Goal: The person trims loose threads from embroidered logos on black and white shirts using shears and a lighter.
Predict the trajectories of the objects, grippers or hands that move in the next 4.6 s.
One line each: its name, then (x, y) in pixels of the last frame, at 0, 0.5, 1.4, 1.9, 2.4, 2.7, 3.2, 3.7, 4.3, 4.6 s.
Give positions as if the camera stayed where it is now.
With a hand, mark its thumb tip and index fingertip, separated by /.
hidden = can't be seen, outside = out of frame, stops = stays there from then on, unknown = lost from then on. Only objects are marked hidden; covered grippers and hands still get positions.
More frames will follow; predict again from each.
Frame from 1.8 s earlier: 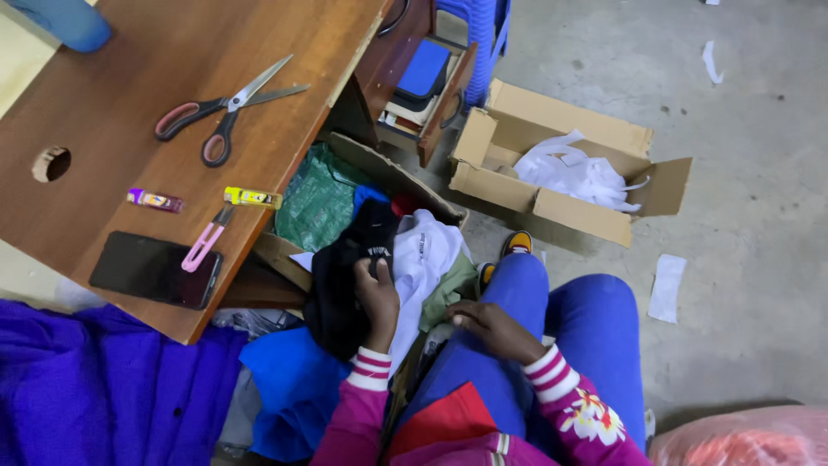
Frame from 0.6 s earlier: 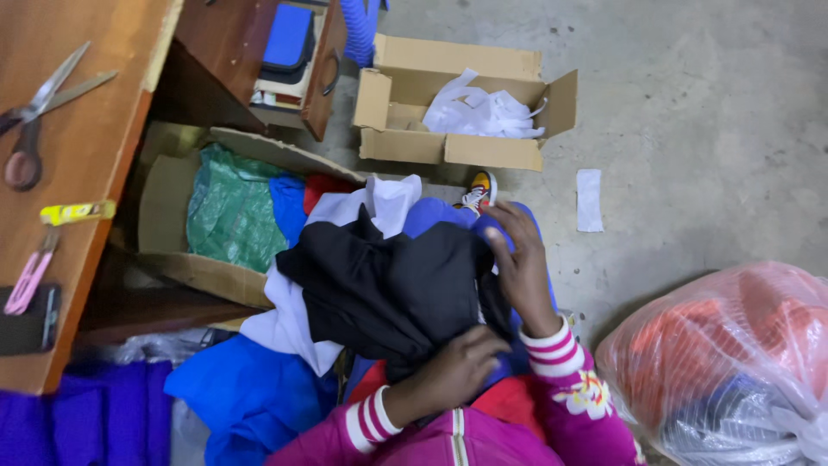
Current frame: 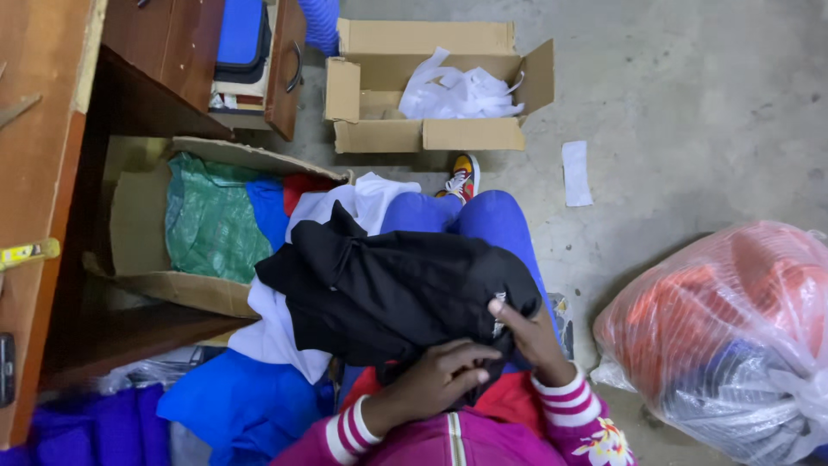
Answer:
black embroidered shirt: (399, 295) (403, 311) (392, 308) (391, 308) (394, 298) (397, 295) (394, 293) (399, 291) (424, 293) (417, 288)
pink thread snips: outside outside outside (249, 305) (452, 310) (456, 309) (457, 308) (463, 312) (485, 329) (476, 325)
left hand: (488, 380)/(501, 363) (436, 320)/(426, 299) outside (362, 346)/(366, 366) (456, 330)/(458, 304) (458, 323)/(463, 299) (459, 323)/(464, 299) (463, 331)/(470, 306) (490, 346)/(487, 316) (480, 338)/(477, 315)
right hand: (492, 309)/(493, 277) (485, 310)/(472, 293) (463, 302)/(468, 281) (460, 311)/(463, 292) (478, 302)/(480, 288) (478, 296)/(486, 295) (473, 296)/(478, 295) (477, 292)/(483, 285) (517, 327)/(514, 303) (500, 316)/(496, 290)

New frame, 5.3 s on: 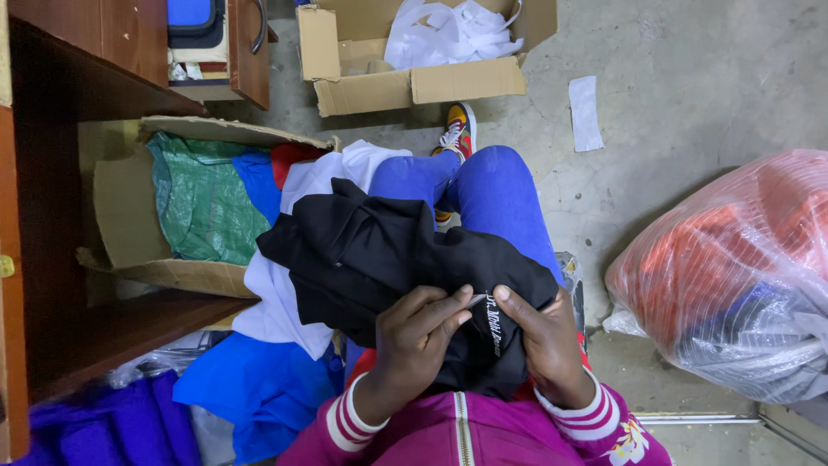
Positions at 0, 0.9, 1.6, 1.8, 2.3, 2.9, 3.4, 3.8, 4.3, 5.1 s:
pink thread snips: (471, 302) (473, 312) (472, 312) (471, 312) (473, 309) (473, 319) (473, 316) (476, 313) (477, 309) (456, 269)
left hand: (469, 316)/(471, 296) (474, 332)/(476, 303) (472, 332)/(476, 302) (472, 333)/(473, 303) (467, 321)/(470, 305) (470, 337)/(472, 309) (469, 335)/(474, 307) (469, 326)/(475, 310) (470, 321)/(474, 306) (461, 292)/(459, 265)

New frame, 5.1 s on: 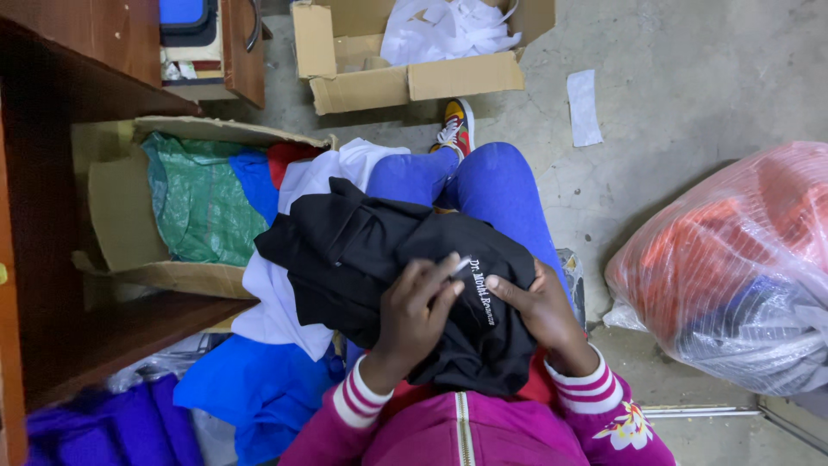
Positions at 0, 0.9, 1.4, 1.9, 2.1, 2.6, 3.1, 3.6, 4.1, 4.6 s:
black embroidered shirt: (399, 259) (405, 267) (403, 267) (405, 268) (403, 268) (403, 268) (400, 270) (412, 291) (391, 268) (377, 262)
pink thread snips: (457, 268) (476, 306) (475, 307) (474, 308) (474, 308) (480, 319) (418, 322) (439, 359) (463, 404) (454, 275)
left hand: (462, 291)/(459, 263) (475, 325)/(478, 297) (470, 322)/(472, 301) (471, 321)/(471, 302) (472, 321)/(472, 302) (484, 335)/(482, 307) (465, 349)/(460, 296) (358, 264)/(384, 240) (475, 371)/(477, 362) (459, 294)/(473, 273)
right hand: (486, 285)/(488, 263) (498, 282)/(488, 257) (493, 286)/(486, 259) (496, 289)/(490, 261) (494, 290)/(488, 261) (498, 283)/(490, 263) (478, 307)/(485, 259) (479, 345)/(466, 268) (524, 287)/(519, 285) (501, 316)/(492, 304)

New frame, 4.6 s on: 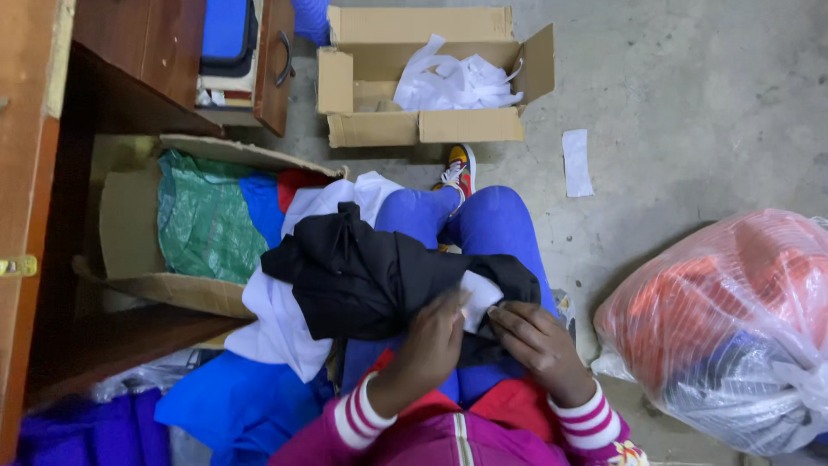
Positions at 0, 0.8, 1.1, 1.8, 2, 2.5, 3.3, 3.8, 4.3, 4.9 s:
black embroidered shirt: (388, 282) (378, 283) (372, 278) (377, 267) (357, 266) (355, 266) (378, 267) (370, 264) stops
pink thread snips: (459, 300) (472, 348) (478, 367) (439, 289) (430, 270) (420, 294) (455, 304) (128, 322) outside outside
white embroidery backing sheet: (477, 298) (467, 281) (484, 299) (506, 292) (497, 272) (490, 278) (523, 281) (502, 269) (497, 280) (497, 278)
left hand: (462, 318)/(477, 300) (458, 337)/(462, 326) (489, 361)/(491, 349) (466, 306)/(481, 280) (446, 279)/(449, 281) (449, 296)/(439, 302) (472, 309)/(485, 301) (141, 333)/(123, 305) outside outside
right hand: (501, 342)/(494, 329) (491, 276)/(477, 260) (476, 317)/(480, 262) (526, 237)/(527, 224) (563, 231)/(530, 207) (495, 292)/(500, 279) (484, 317)/(477, 312) (480, 297)/(491, 322) (465, 318)/(470, 317) (465, 318)/(480, 331)

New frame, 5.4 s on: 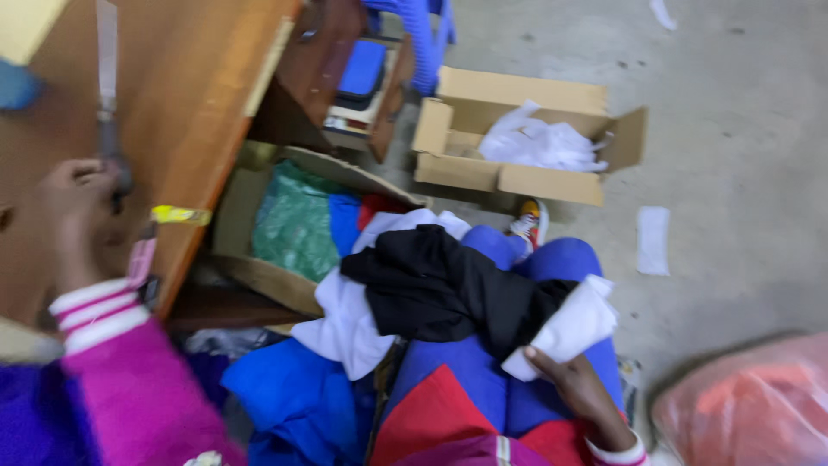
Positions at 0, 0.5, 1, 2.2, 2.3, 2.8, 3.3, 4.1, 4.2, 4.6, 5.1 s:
large red-and-black-handled scissors: (107, 116) (466, 392) (474, 401) (504, 382) (504, 380) (492, 366) (473, 371) (497, 389) (499, 387) (495, 385) (469, 386)
white embroidery backing sheet: (567, 328) (581, 315) (574, 323) (553, 350) (551, 349) (563, 358) (562, 369) (589, 356) (587, 356) (585, 351) (575, 368)
left hand: (120, 161)/(113, 160) (439, 439)/(435, 434) (460, 452)/(453, 444) (483, 428)/(482, 411) (489, 428)/(480, 401) (462, 404)/(457, 389) (435, 366)/(435, 347) (472, 426)/(467, 395) (459, 427)/(457, 412) (450, 425)/(445, 403) (421, 388)/(430, 378)
right hand: (531, 359)/(527, 362) (562, 341)/(546, 340) (548, 356)/(534, 353) (514, 392)/(509, 381) (513, 394)/(508, 386) (552, 362)/(538, 354) (575, 384)/(555, 382) (565, 372)/(578, 335) (565, 377)/(581, 341) (563, 378)/(569, 345) (576, 359)/(567, 356)

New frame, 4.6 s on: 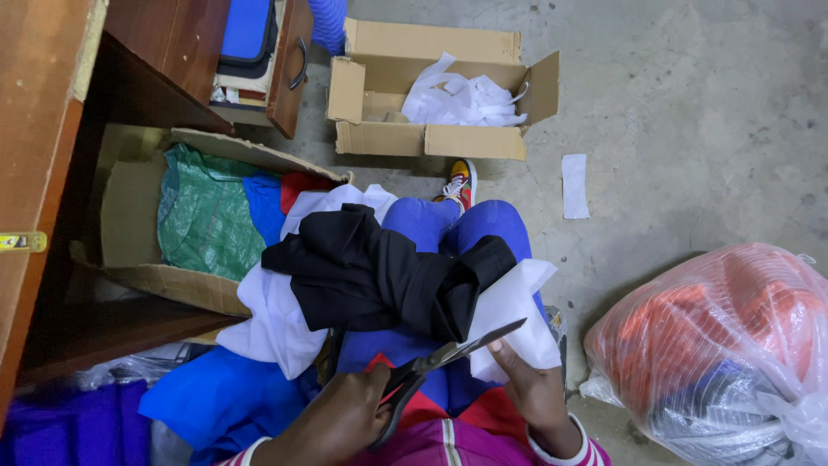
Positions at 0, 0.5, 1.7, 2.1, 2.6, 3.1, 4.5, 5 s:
large red-and-black-handled scissors: (437, 357) (413, 363) (428, 353) (433, 356) (436, 351) (416, 334) (415, 240) (409, 259)
white embroidery backing sheet: (514, 318) (507, 334) (523, 308) (517, 322) (509, 342) (497, 340) (485, 143) (460, 85)
left hand: (390, 414)/(384, 393) (357, 382)/(365, 370) (391, 410)/(387, 404) (399, 412)/(387, 408) (412, 406)/(397, 393) (371, 375)/(370, 359) (432, 287)/(430, 273) (427, 294)/(426, 292)
right hand: (494, 349)/(499, 315) (507, 325)/(499, 322) (518, 338)/(528, 300) (501, 354)/(513, 284) (490, 370)/(497, 326) (502, 351)/(491, 320) (510, 127)/(501, 127) (492, 79)/(487, 106)

